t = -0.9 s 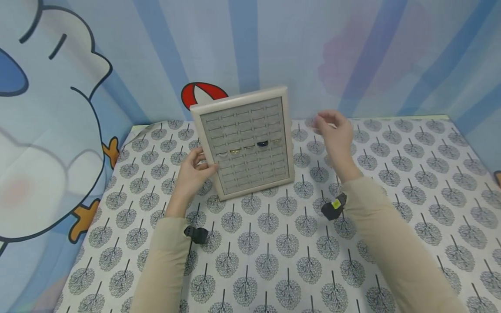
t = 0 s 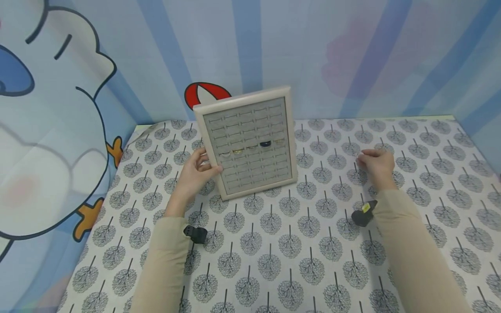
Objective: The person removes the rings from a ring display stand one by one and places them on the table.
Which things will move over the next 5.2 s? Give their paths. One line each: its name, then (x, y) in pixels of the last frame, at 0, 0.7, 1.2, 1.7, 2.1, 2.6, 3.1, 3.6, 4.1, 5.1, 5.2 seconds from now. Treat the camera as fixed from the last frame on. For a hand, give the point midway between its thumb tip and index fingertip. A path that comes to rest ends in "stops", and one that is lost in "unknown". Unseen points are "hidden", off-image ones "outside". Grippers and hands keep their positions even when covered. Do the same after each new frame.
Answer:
ring with white ornament: (279, 141) (279, 141) (279, 141) (279, 141) (279, 141) (279, 141) (278, 141) (278, 141) (279, 141) (324, 122) (330, 122)
right hand: (351, 154) (346, 157) (347, 156) (338, 137) (314, 127) (283, 137) (276, 143) (276, 143) (279, 144) (320, 125) (325, 124)

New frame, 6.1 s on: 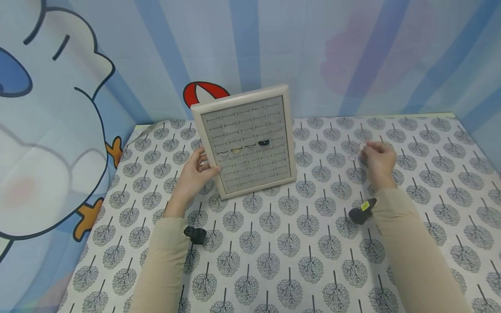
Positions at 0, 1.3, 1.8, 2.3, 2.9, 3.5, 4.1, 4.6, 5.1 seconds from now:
right hand: (356, 146) (354, 150) (336, 133) (299, 128) (271, 140) (264, 145) stops

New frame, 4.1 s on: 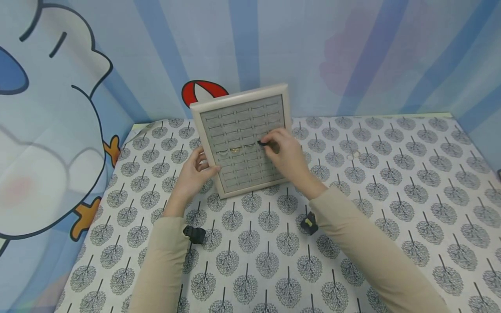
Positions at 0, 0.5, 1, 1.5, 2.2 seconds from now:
black ring: (261, 143) (263, 143) (264, 143) (265, 143) (298, 126)
right hand: (263, 146) (264, 146) (265, 147) (266, 146) (296, 125)

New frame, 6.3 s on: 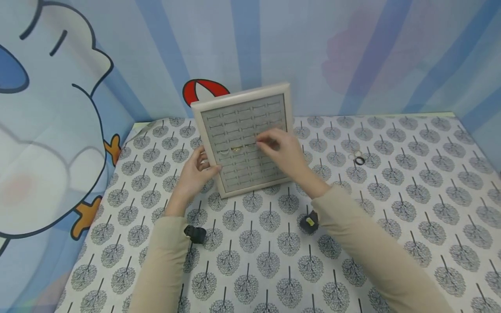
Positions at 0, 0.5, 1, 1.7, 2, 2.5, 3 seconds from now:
thin silver ring: (250, 144) (249, 145) (248, 146) (249, 146) (250, 146) (269, 134) (312, 119)
right hand: (256, 143) (251, 147) (250, 147) (251, 147) (253, 149) (269, 136) (309, 119)

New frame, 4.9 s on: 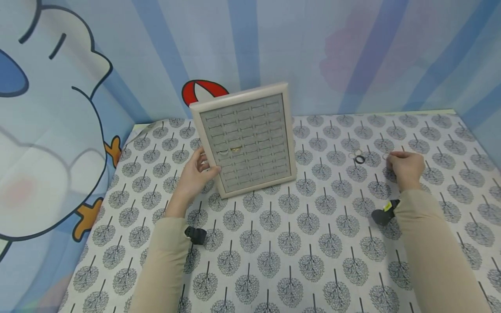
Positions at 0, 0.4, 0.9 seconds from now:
right hand: (379, 156) (379, 154) (362, 134)

